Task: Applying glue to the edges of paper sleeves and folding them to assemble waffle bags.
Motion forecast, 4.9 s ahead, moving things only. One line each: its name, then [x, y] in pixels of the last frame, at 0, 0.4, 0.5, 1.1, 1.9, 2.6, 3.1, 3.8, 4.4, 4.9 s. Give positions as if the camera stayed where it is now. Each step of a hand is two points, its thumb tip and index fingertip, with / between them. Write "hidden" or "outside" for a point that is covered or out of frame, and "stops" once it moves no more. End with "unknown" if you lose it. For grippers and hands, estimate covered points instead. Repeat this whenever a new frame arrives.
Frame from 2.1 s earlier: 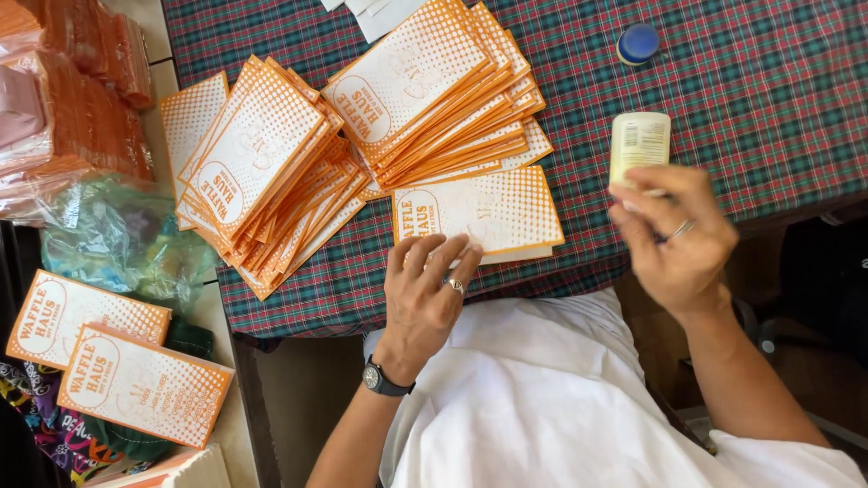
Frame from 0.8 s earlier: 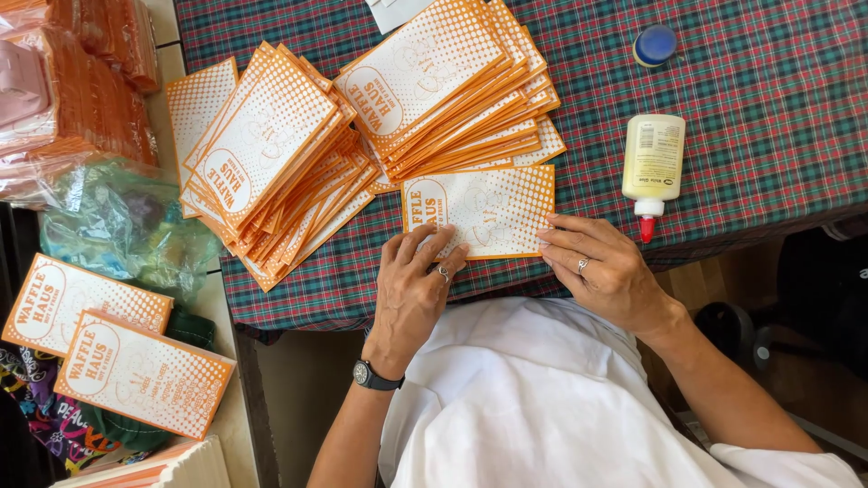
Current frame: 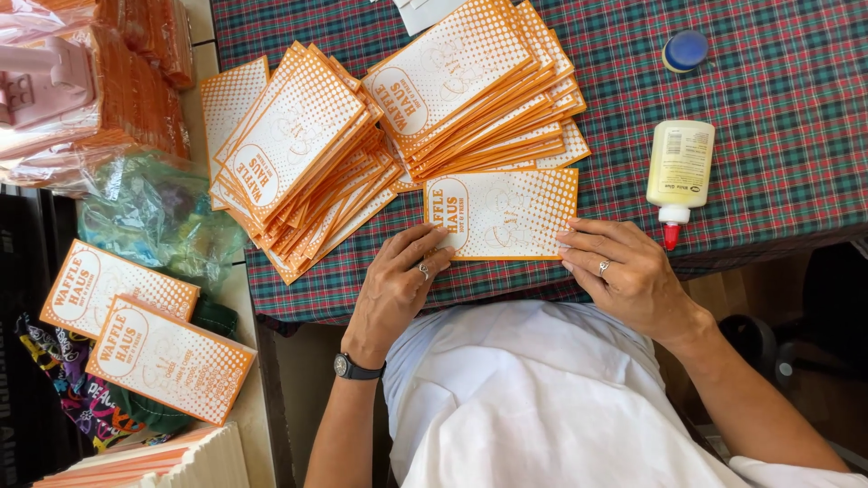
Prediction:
left hand: [439, 257]/[454, 251] [446, 260]/[456, 251] [446, 260]/[456, 249] [445, 257]/[454, 248] [444, 255]/[457, 247] [445, 258]/[456, 250] [446, 259]/[457, 250] [440, 261]/[452, 247] [420, 266]/[442, 235] [436, 256]/[446, 232]
right hand: [566, 255]/[559, 257] [564, 257]/[559, 259] [565, 257]/[560, 257] [569, 247]/[563, 246] stops

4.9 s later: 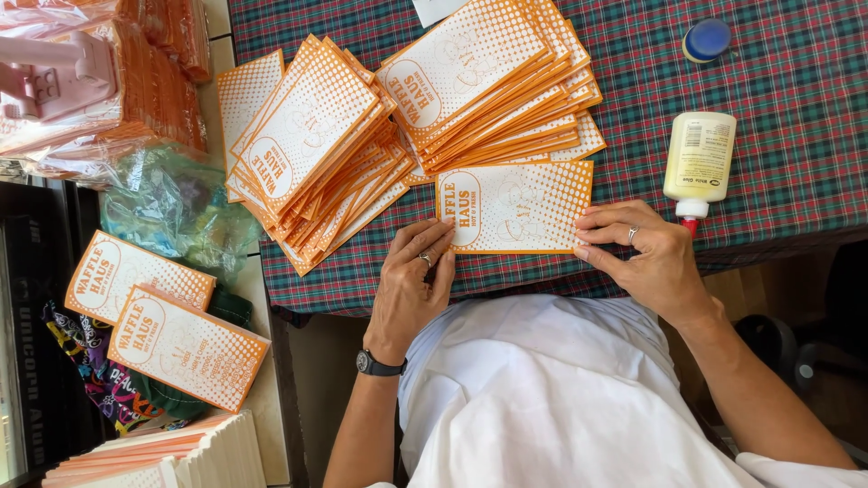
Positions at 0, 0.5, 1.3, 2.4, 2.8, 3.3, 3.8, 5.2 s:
orange and white paper sleeve: [514, 207] [515, 209] [518, 212] [514, 220] [512, 238] [509, 240] [515, 240] [298, 148]
orange and white paper sleeve: [462, 62] [462, 62] [462, 62] [462, 62] [462, 62] [462, 62] [462, 62] [511, 221]
left hand: [449, 252]/[458, 228] [449, 244]/[454, 228] [442, 255]/[467, 232] [444, 214]/[433, 233] [533, 257]/[503, 203] [555, 297]/[500, 200] [539, 291]/[525, 209] [499, 242]/[499, 218]
right hand: [575, 247]/[578, 239] [582, 246]/[576, 238] [574, 251]/[578, 186] [578, 259]/[577, 180] [582, 262]/[564, 210] [528, 298]/[555, 199] [536, 317]/[571, 197] [623, 239]/[594, 204]

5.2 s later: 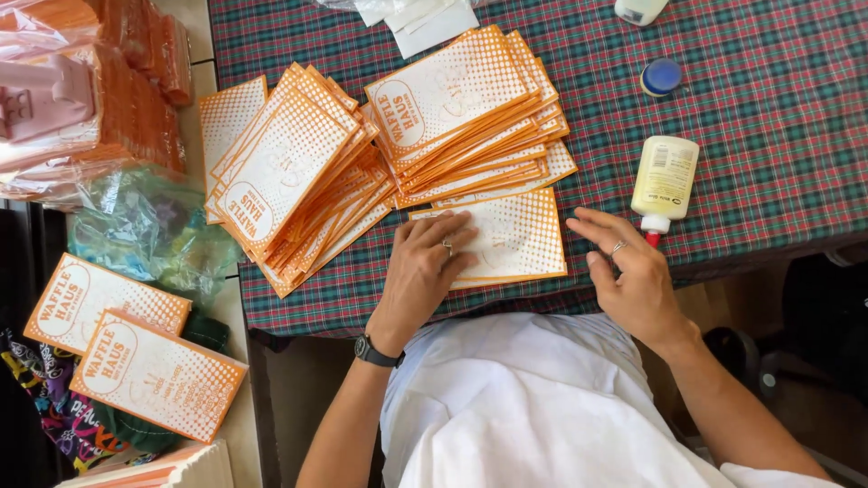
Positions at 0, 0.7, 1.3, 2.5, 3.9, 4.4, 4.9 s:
glue bottle with red nozzle: [665, 184] [665, 184] [665, 184] [669, 172] [648, 247] [586, 266] [474, 285]
orange and white paper sleeve: [488, 239] [486, 247] [481, 229] [479, 214] [476, 215] [473, 205] [476, 201]
left hand: [477, 258]/[477, 235] [562, 325]/[553, 304] [532, 223]/[534, 200] [553, 283]/[525, 194] [544, 274]/[518, 198] [503, 266]/[520, 203] [497, 188]/[517, 208]
right hand: [593, 253]/[565, 222] [572, 228]/[525, 204] [564, 274]/[561, 272] [663, 187]/[685, 150] [648, 262]/[671, 233] [591, 280]/[613, 252] [473, 299]/[484, 268]

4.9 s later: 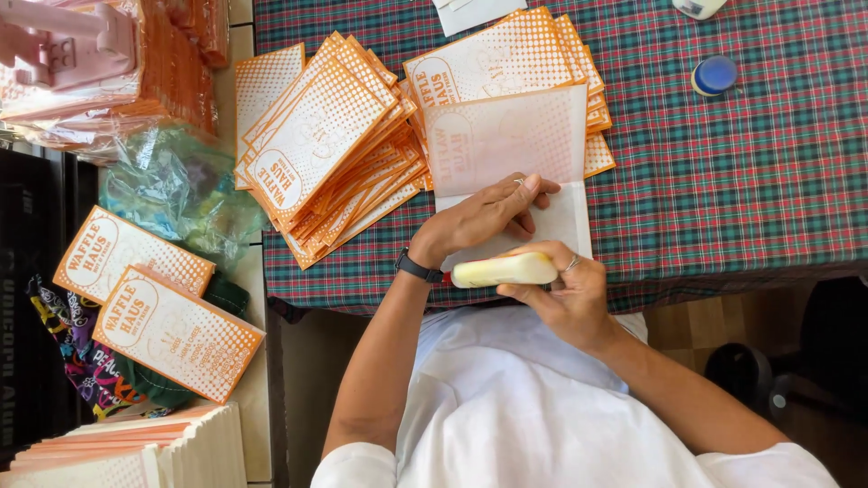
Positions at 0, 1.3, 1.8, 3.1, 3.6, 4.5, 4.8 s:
glue bottle with red nozzle: [502, 271] [706, 199] stops
orange and white paper sleeve: [509, 187] [529, 225] [517, 223] [515, 223] stops
left hand: [538, 172]/[553, 197] [484, 284]/[496, 276] [464, 274]/[482, 261] [464, 268]/[475, 251] [466, 268]/[474, 252] [567, 248]/[567, 212] [491, 230]/[502, 187]
right hand: [499, 286]/[514, 255] [603, 261]/[598, 266] [587, 262]/[575, 260] [583, 265]/[574, 265] [580, 264]/[573, 263] [575, 266]/[574, 188] [573, 269]/[573, 183]

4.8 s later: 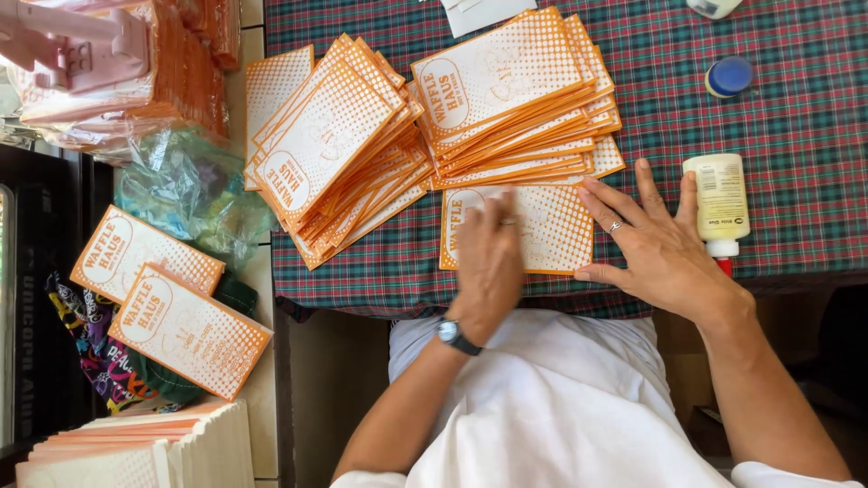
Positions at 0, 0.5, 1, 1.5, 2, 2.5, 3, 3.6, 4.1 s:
glue bottle with red nozzle: [717, 205] [717, 205] [717, 205] [717, 205] [717, 205] [717, 205] [717, 205] [701, 194] [657, 204]
orange and white paper sleeve: [517, 229] [520, 252] [504, 249] [298, 143] stops
orange and white paper sleeve: [496, 77] [496, 77] [496, 77] [520, 220] [523, 232] [523, 234] [511, 226] [507, 206] [511, 208]
left hand: [497, 233]/[509, 191] [457, 245]/[441, 220] [445, 270]/[461, 265] [423, 184]/[382, 135] [506, 263]/[514, 249] [502, 224]/[509, 218] [567, 273]/[584, 263] [563, 255]/[552, 184] [563, 277]/[551, 185]
right hand: [581, 274]/[581, 187] [594, 292]/[575, 209] [575, 114]/[538, 89] [582, 241]/[548, 234] [654, 256]/[614, 216] [637, 236]/[592, 244] [616, 227]/[562, 192] [705, 202]/[721, 169] [648, 220]/[683, 200]

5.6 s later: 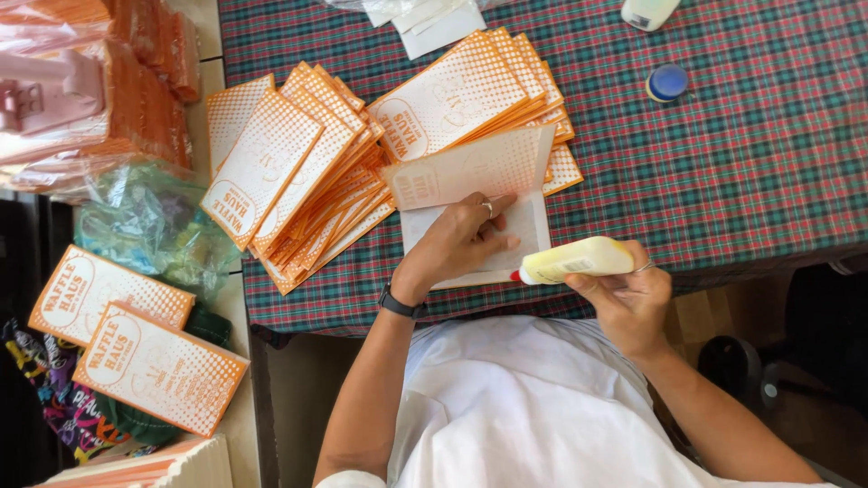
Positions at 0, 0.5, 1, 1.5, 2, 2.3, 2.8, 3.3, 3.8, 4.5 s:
glue bottle with red nozzle: [575, 262] [457, 277] [647, 200] stops
orange and white paper sleeve: [472, 206] [471, 202] [476, 238] [483, 238] [479, 237] [478, 238] [476, 239] [477, 236] [475, 241] [475, 244]
left hand: [515, 241]/[510, 198] [476, 177]/[506, 202] [549, 282]/[537, 265] [454, 292]/[462, 287] [434, 277]/[448, 266] [427, 278]/[443, 265] [442, 290]/[450, 277] [477, 269]/[481, 256] [446, 233]/[440, 206] [514, 300]/[475, 229]
right hand: [569, 276]/[595, 261] [443, 293]/[454, 267] [651, 189]/[668, 164] [561, 256]/[556, 261] [546, 271]/[538, 272] [545, 272]/[538, 273] [543, 265]/[544, 262] [551, 274]/[533, 201] [552, 273]/[529, 194] [542, 294]/[534, 222]

